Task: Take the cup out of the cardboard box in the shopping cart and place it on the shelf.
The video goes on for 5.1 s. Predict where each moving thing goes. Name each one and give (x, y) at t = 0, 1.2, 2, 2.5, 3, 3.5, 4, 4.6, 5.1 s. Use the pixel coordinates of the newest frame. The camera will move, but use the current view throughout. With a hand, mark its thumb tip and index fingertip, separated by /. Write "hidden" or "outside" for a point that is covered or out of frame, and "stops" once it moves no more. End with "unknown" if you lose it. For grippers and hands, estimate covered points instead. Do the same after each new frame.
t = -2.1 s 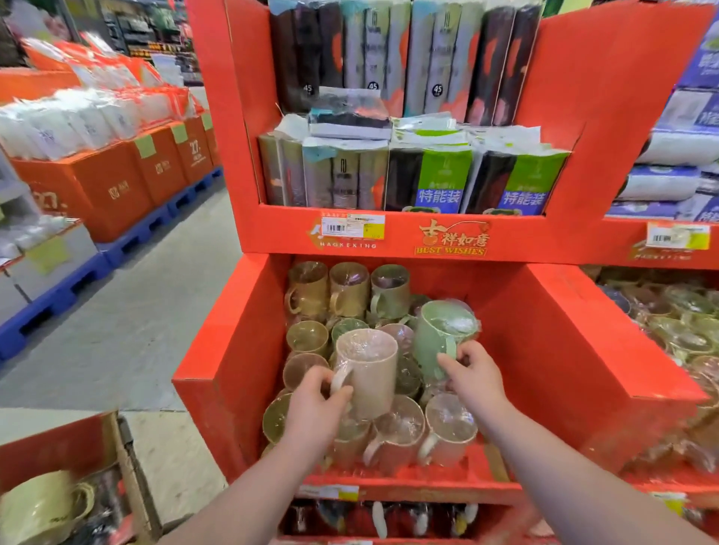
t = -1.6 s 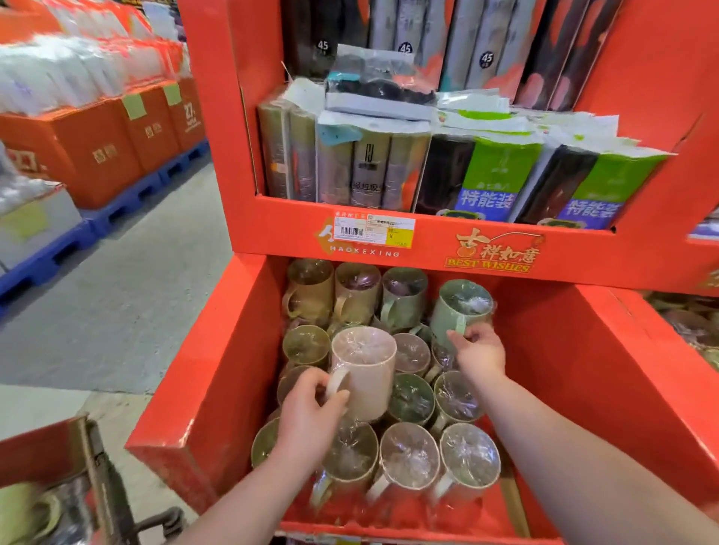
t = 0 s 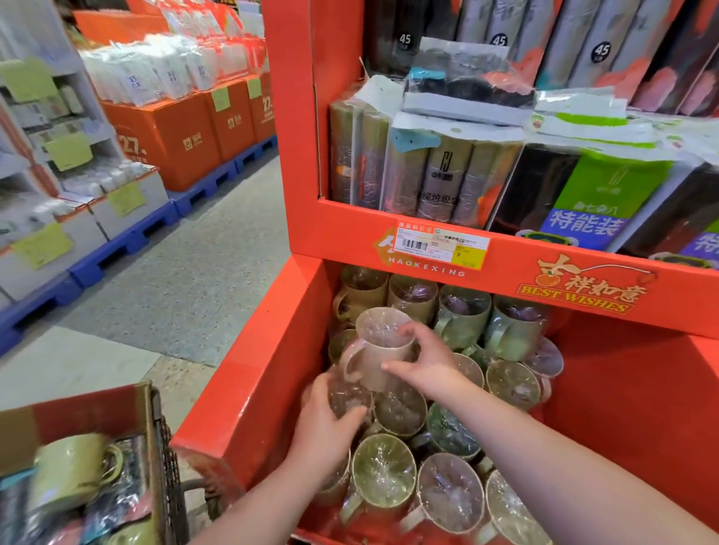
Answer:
pink mug: (382, 347) (352, 335) (356, 343) stops
left hand: (364, 403)/(339, 368) (359, 457)/(351, 416) (370, 495)/(364, 439) outside outside outside outside outside outside
right hand: (380, 363)/(393, 332) (356, 352)/(369, 312) (438, 469)/(432, 429) outside outside outside outside outside outside

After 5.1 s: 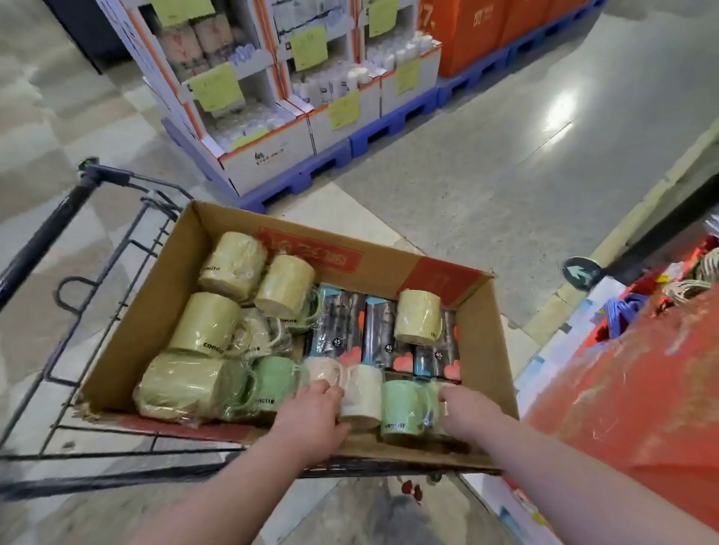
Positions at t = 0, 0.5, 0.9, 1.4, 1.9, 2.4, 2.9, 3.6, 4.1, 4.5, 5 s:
pink mug: (322, 374) (322, 374) (324, 373) (326, 375) (324, 377) (334, 388) (342, 390) (466, 542) outside outside outside
green mug: (404, 407) (404, 407) (407, 410) (415, 404) (416, 403) (419, 398) (426, 425) outside outside outside outside
left hand: (349, 419)/(342, 386) (335, 405)/(332, 381) (338, 385)/(333, 365) (353, 371)/(332, 366) (334, 372)/(320, 366) (323, 368)/(308, 374) (318, 389)/(305, 405) (426, 533)/outside outside outside outside
right hand: (446, 413)/(437, 398) (420, 412)/(429, 392) (417, 407)/(424, 399) (429, 410)/(431, 407) (431, 407)/(437, 408) (429, 401)/(432, 401) (439, 423)/(445, 417) outside outside outside outside

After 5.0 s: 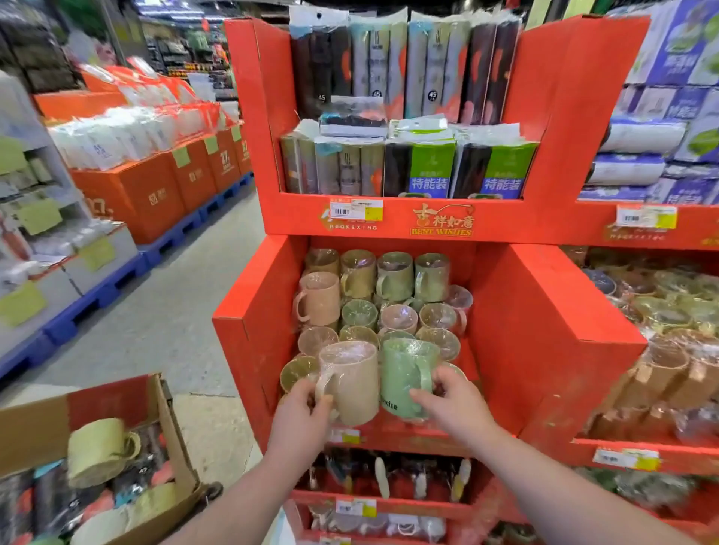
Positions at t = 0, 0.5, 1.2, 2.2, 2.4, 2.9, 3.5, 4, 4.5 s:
pink mug: (349, 382) (333, 353) (322, 348) (318, 339) (332, 332) (388, 323) (404, 310) stops
green mug: (408, 378) (380, 319) (368, 301) (361, 302) stops
left hand: (327, 391)/(323, 403) (308, 362)/(298, 366) (305, 354)/(297, 357) (304, 344)/(299, 348) (318, 338)/(312, 342) (368, 322)/(364, 321) (357, 374)/(345, 344) (353, 373)/(345, 346) (350, 363)/(342, 342)
right hand: (409, 391)/(430, 398) (368, 330)/(386, 332) (342, 312)/(354, 315) (365, 302)/(366, 287) (365, 289)/(365, 278) (392, 314)/(389, 284) (403, 301)/(408, 279) (404, 300)/(406, 283) (405, 305)/(402, 283)

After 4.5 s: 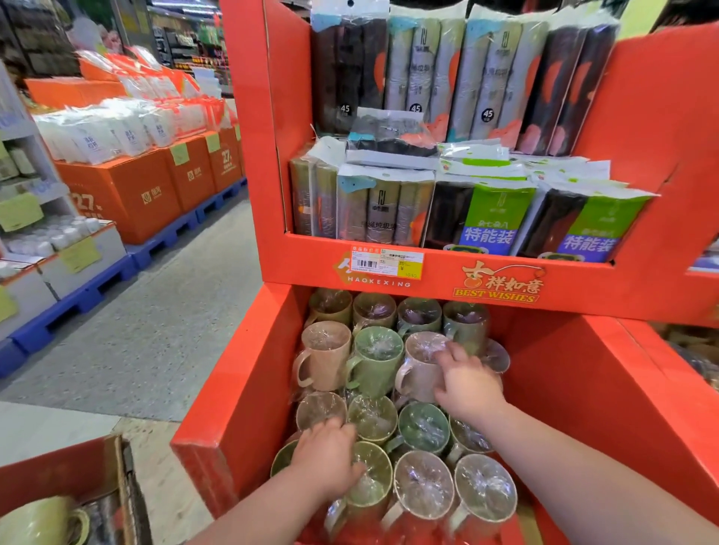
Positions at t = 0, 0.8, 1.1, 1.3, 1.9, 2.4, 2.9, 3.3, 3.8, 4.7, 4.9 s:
left hand: (365, 460)/(353, 423) (377, 510)/(374, 457) outside/(372, 533) outside outside outside outside outside outside outside outside
right hand: (437, 382)/(433, 348) (445, 497)/(438, 457) outside/(454, 533) outside outside outside outside outside outside outside outside

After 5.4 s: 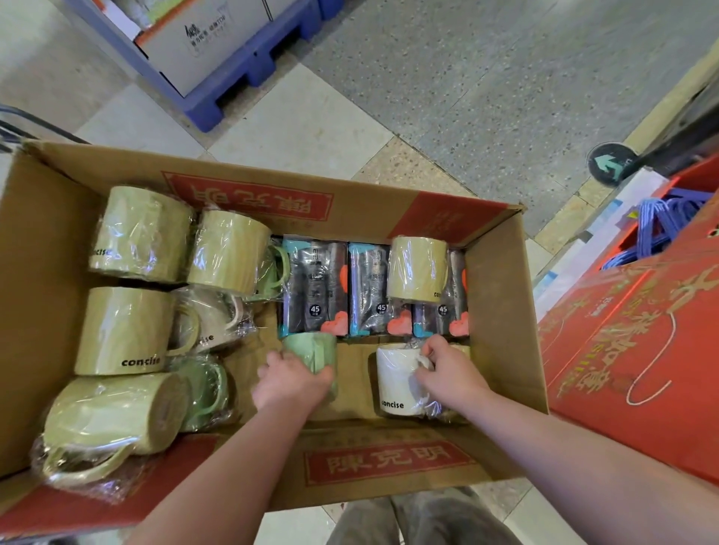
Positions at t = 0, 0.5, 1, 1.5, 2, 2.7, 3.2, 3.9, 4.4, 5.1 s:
green mug: (310, 362) (316, 369) (321, 384) (316, 485) outside outside outside outside outside outside
white mug: (403, 380) (403, 383) (403, 398) (418, 542) outside outside outside hidden hidden outside
left hand: (327, 362)/(286, 355) (300, 356)/(287, 348) (296, 387)/(292, 388) (267, 498)/(263, 485) outside outside outside outside outside outside
right hand: (420, 367)/(424, 357) (422, 370)/(424, 361) (425, 387)/(430, 378) (452, 519)/(471, 512) outside outside unknown

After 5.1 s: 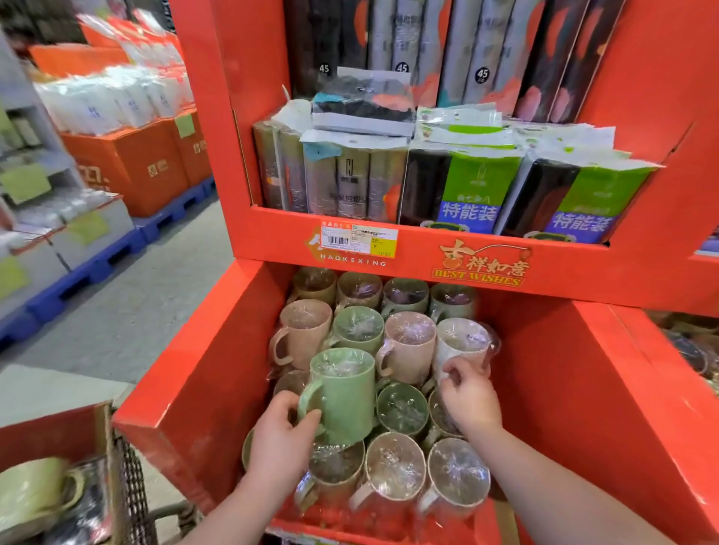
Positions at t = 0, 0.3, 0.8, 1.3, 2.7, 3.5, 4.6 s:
green mug: (342, 394) (342, 390) (336, 394) (325, 397) (295, 378) (295, 384) (295, 384)
left hand: (314, 410)/(306, 417) (314, 405)/(309, 411) (307, 407)/(301, 414) (293, 406)/(288, 409) (295, 490)/(302, 442) (310, 520)/(317, 475) outside
right hand: (446, 379)/(442, 373) (467, 368)/(472, 342) (462, 357)/(463, 340) (335, 412)/(326, 365) (319, 392)/(312, 372) (370, 506)/(371, 473) outside

